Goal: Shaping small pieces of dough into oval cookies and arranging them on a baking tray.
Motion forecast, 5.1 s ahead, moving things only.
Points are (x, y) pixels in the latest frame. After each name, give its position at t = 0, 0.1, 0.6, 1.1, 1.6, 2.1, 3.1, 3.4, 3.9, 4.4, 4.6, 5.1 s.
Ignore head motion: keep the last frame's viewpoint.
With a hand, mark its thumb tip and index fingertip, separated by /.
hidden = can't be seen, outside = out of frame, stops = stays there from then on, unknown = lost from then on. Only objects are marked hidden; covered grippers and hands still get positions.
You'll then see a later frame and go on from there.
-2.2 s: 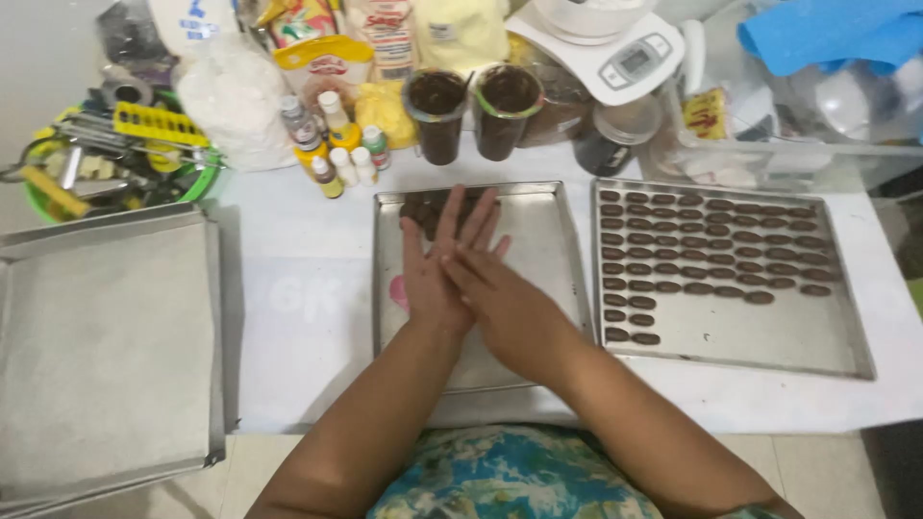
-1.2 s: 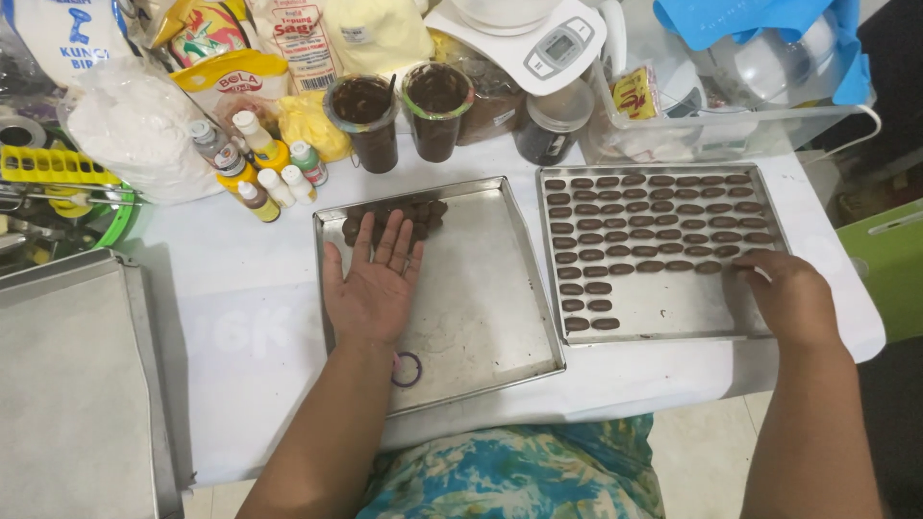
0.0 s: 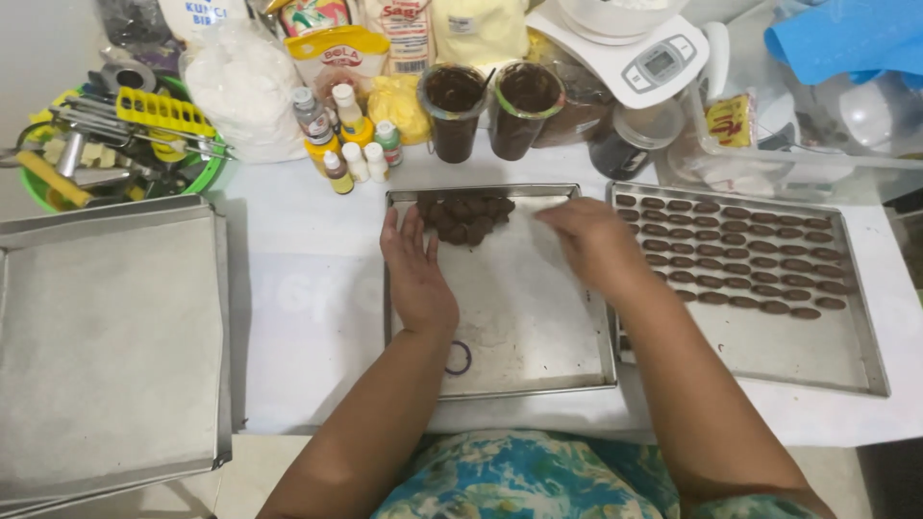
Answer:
oval chocolate dough piece: hidden hidden hidden (452, 236) (470, 265) hidden hidden hidden hidden hidden hidden hidden
left hand: (382, 235)/(389, 210) (382, 232)/(380, 211) (381, 240)/(371, 218) (388, 236)/(393, 209) (442, 228)/(487, 203) (508, 244)/(559, 229) (467, 230)/(538, 215) (504, 239)/(541, 227) (467, 205)/(530, 184) (442, 214)/(514, 187) (479, 237)/(536, 214) (490, 245)/(541, 233)
right hand: (549, 226)/(533, 219) (508, 219)/(491, 215) (420, 221)/(422, 208) (456, 247)/(460, 227) (459, 291)/(460, 272) (442, 317)/(423, 254) (463, 298)/(453, 213) (441, 331)/(416, 245) (466, 290)/(449, 208) (479, 272)/(477, 192) (439, 343)/(412, 261) (438, 317)/(424, 238)

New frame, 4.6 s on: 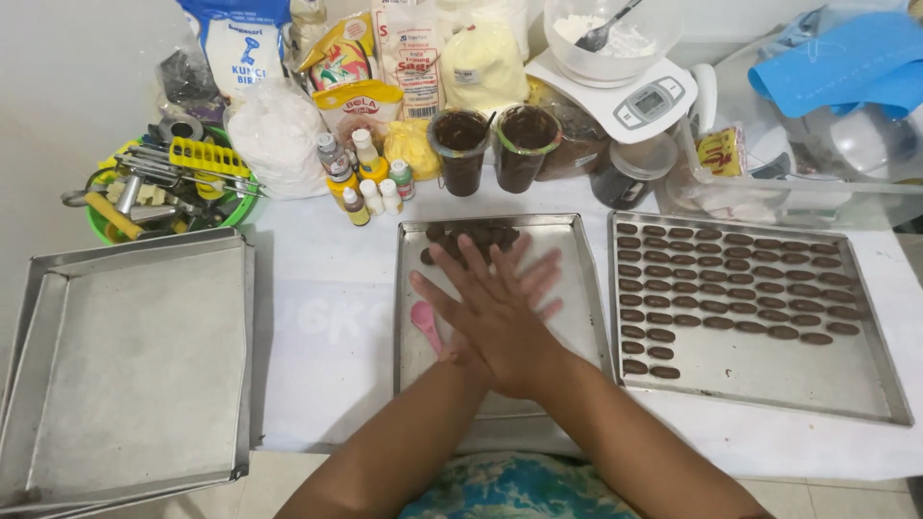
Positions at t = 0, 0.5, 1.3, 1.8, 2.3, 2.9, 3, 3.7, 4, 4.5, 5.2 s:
oval chocolate dough piece: hidden hidden hidden hidden hidden hidden hidden hidden hidden (800, 297) (843, 344)
left hand: (482, 263)/(536, 242) (492, 271)/(541, 260) (468, 263)/(523, 241) (460, 240)/(525, 221) (461, 246)/(528, 237) (470, 253)/(530, 240) (470, 254)/(529, 240) (422, 245)/(481, 214) (415, 256)/(464, 228) (431, 256)/(470, 238) (430, 254)/(469, 237)
right hand: (438, 360)/(414, 284) (438, 336)/(426, 262) (441, 344)/(419, 270) (479, 298)/(460, 230) (478, 287)/(475, 220) (446, 331)/(431, 265) (471, 287)/(468, 228) (477, 312)/(469, 275) (474, 325)/(466, 305) (792, 306)/(799, 287) (854, 350)/(847, 339)

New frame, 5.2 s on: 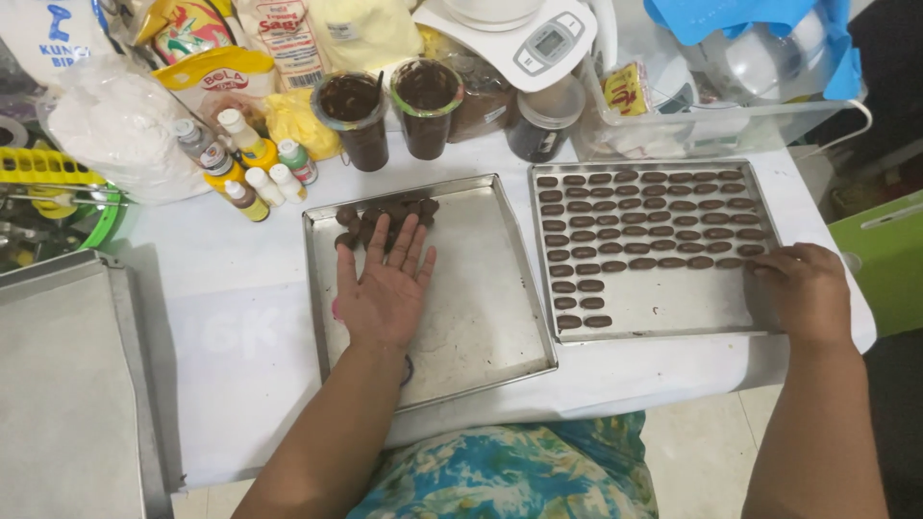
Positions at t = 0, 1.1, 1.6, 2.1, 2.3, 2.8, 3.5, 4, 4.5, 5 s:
oval chocolate dough piece: hidden hidden (389, 254) (366, 281) (371, 278) (380, 282) (405, 265) (390, 283) (397, 268) (383, 280)
left hand: (341, 244)/(385, 217) (296, 249)/(307, 220) (302, 243)/(323, 213) (326, 234)/(372, 200) (329, 234)/(377, 202) (339, 230)/(392, 202) (337, 228)/(391, 204) (359, 227)/(408, 209) (343, 229)/(397, 206) (343, 228)/(393, 202)
right hand: (765, 267)/(759, 258) (413, 240)/(402, 234) (395, 254)/(394, 244) (367, 290)/(363, 272) (372, 288)/(366, 273) (373, 290)/(359, 264) (393, 269)/(382, 258) (390, 285)/(381, 276) (391, 277)/(380, 254) (386, 281)/(375, 275)

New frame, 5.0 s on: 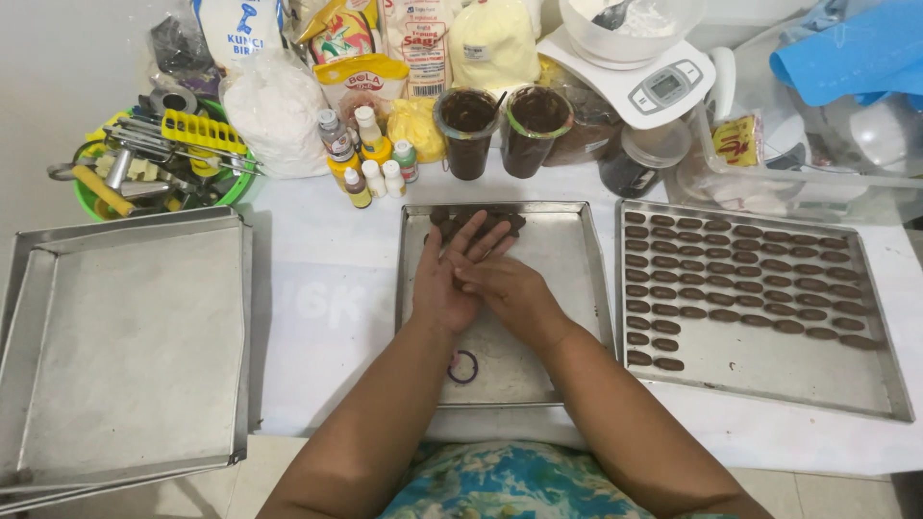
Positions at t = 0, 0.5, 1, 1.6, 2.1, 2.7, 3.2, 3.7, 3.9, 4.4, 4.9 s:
left hand: (434, 227)/(483, 211) (434, 227)/(485, 210) (417, 226)/(471, 203) (424, 224)/(475, 202) (438, 228)/(500, 215) (410, 225)/(464, 199) (434, 227)/(494, 210) (429, 222)/(494, 206) (424, 219)/(486, 200) stops
right hand: (467, 282)/(457, 274) (467, 283)/(464, 260) (461, 286)/(443, 260) (447, 334)/(431, 288) (463, 307)/(456, 264) (453, 330)/(440, 289) (449, 330)/(438, 288) (461, 310)/(455, 266) (443, 346)/(429, 307) (457, 316)/(448, 270) (441, 347)/(431, 296)

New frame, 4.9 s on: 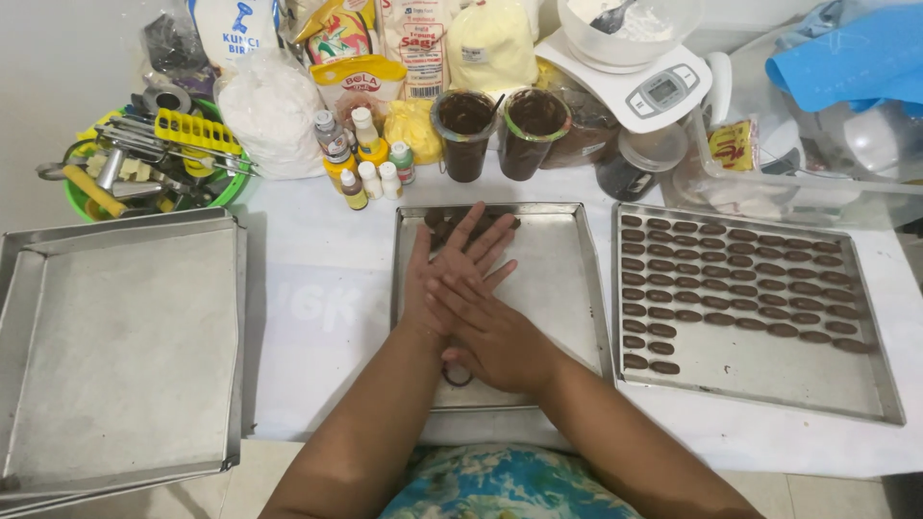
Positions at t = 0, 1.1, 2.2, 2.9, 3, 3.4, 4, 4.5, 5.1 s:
right hand: (437, 350)/(427, 299) (451, 320)/(450, 265) (481, 288)/(482, 262) (486, 281)/(478, 266) stops

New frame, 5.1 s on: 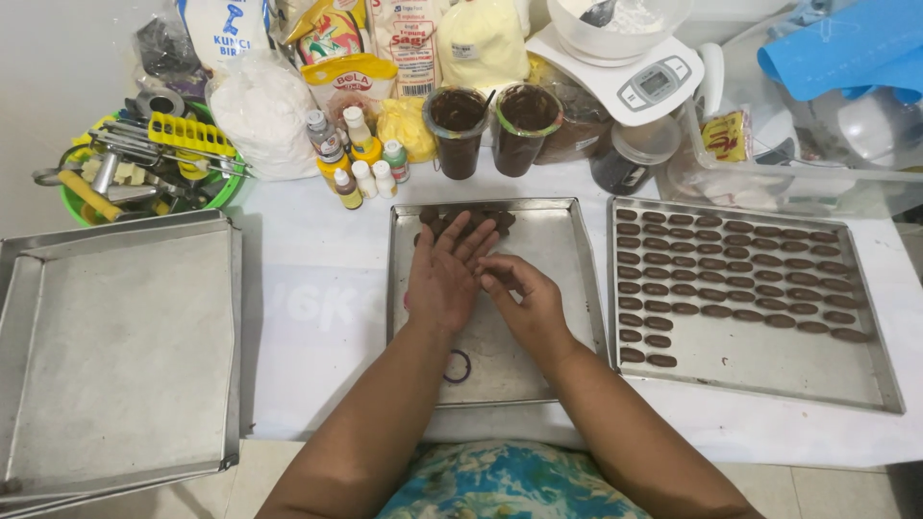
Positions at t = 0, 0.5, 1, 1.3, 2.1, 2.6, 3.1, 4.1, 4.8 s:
oval chocolate dough piece: (492, 272) (490, 272) (491, 273) (492, 271) (554, 242) (686, 312) (687, 328) stops
left hand: (421, 224)/(467, 211) (424, 225)/(468, 213) (425, 224)/(469, 212) (423, 225)/(468, 212) (423, 223)/(467, 213) (421, 226)/(458, 215) (411, 231)/(437, 217) (385, 238)/(379, 222) (398, 235)/(400, 214)
right hand: (485, 277)/(479, 261) (485, 277)/(481, 257) (485, 281)/(479, 258) (484, 279)/(479, 255) (555, 251)/(556, 225) (701, 327)/(700, 307) (690, 338)/(685, 315) (447, 246)/(452, 226) (469, 231)/(475, 231)

